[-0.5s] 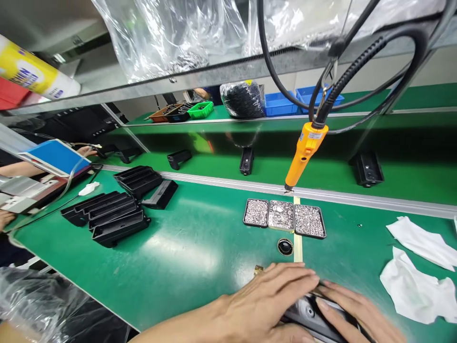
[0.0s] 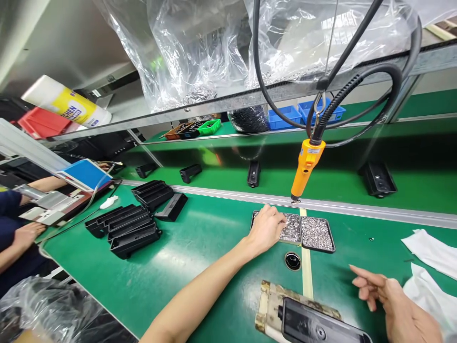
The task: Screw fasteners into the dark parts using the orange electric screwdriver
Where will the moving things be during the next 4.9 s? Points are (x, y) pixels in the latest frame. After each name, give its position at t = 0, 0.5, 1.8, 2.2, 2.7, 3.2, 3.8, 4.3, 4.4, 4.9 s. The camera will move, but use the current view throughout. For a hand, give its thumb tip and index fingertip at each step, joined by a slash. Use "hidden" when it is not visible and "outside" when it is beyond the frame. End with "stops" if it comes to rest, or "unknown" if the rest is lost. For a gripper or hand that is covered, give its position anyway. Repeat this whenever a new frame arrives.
orange electric screwdriver: (306, 166) (306, 166) (306, 166) (306, 166) (306, 166) (306, 166) (325, 186) (320, 228) (315, 229) (300, 231)
small metal washer: hidden (287, 218) (321, 332) (321, 333) (321, 333) hidden hidden hidden hidden hidden
left hand: (285, 224)/(288, 223) (289, 218)/(289, 223) outside/(316, 330) outside/(313, 320) (259, 227)/(260, 227) (262, 219)/(265, 225) (288, 252)/(290, 253) (296, 264)/(290, 256) (296, 265)/(290, 257) (293, 266)/(292, 250)
right hand: (381, 284)/(352, 271) (367, 277)/(347, 274) (358, 275)/(342, 276) (360, 275)/(346, 284) unknown

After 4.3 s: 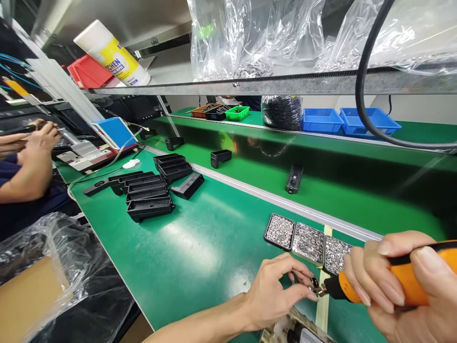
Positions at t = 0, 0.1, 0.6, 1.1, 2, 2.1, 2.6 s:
orange electric screwdriver: (403, 279) (397, 279) (381, 279) (369, 285) (348, 263) (344, 262) (339, 263)
small silver screw: (315, 289) (315, 289) (312, 287) (307, 291) (293, 272) stops
left hand: (326, 295)/(317, 281) (325, 295)/(316, 282) (318, 294)/(320, 275) (318, 307)/(317, 278) outside/(326, 333) outside/(325, 335) outside/(329, 339)
right hand: (414, 247)/(387, 248) (411, 251)/(383, 253) (381, 249)/(363, 253) (384, 255)/(361, 258) (336, 243)/(330, 246) (332, 243)/(328, 247) (323, 245)/(321, 250)

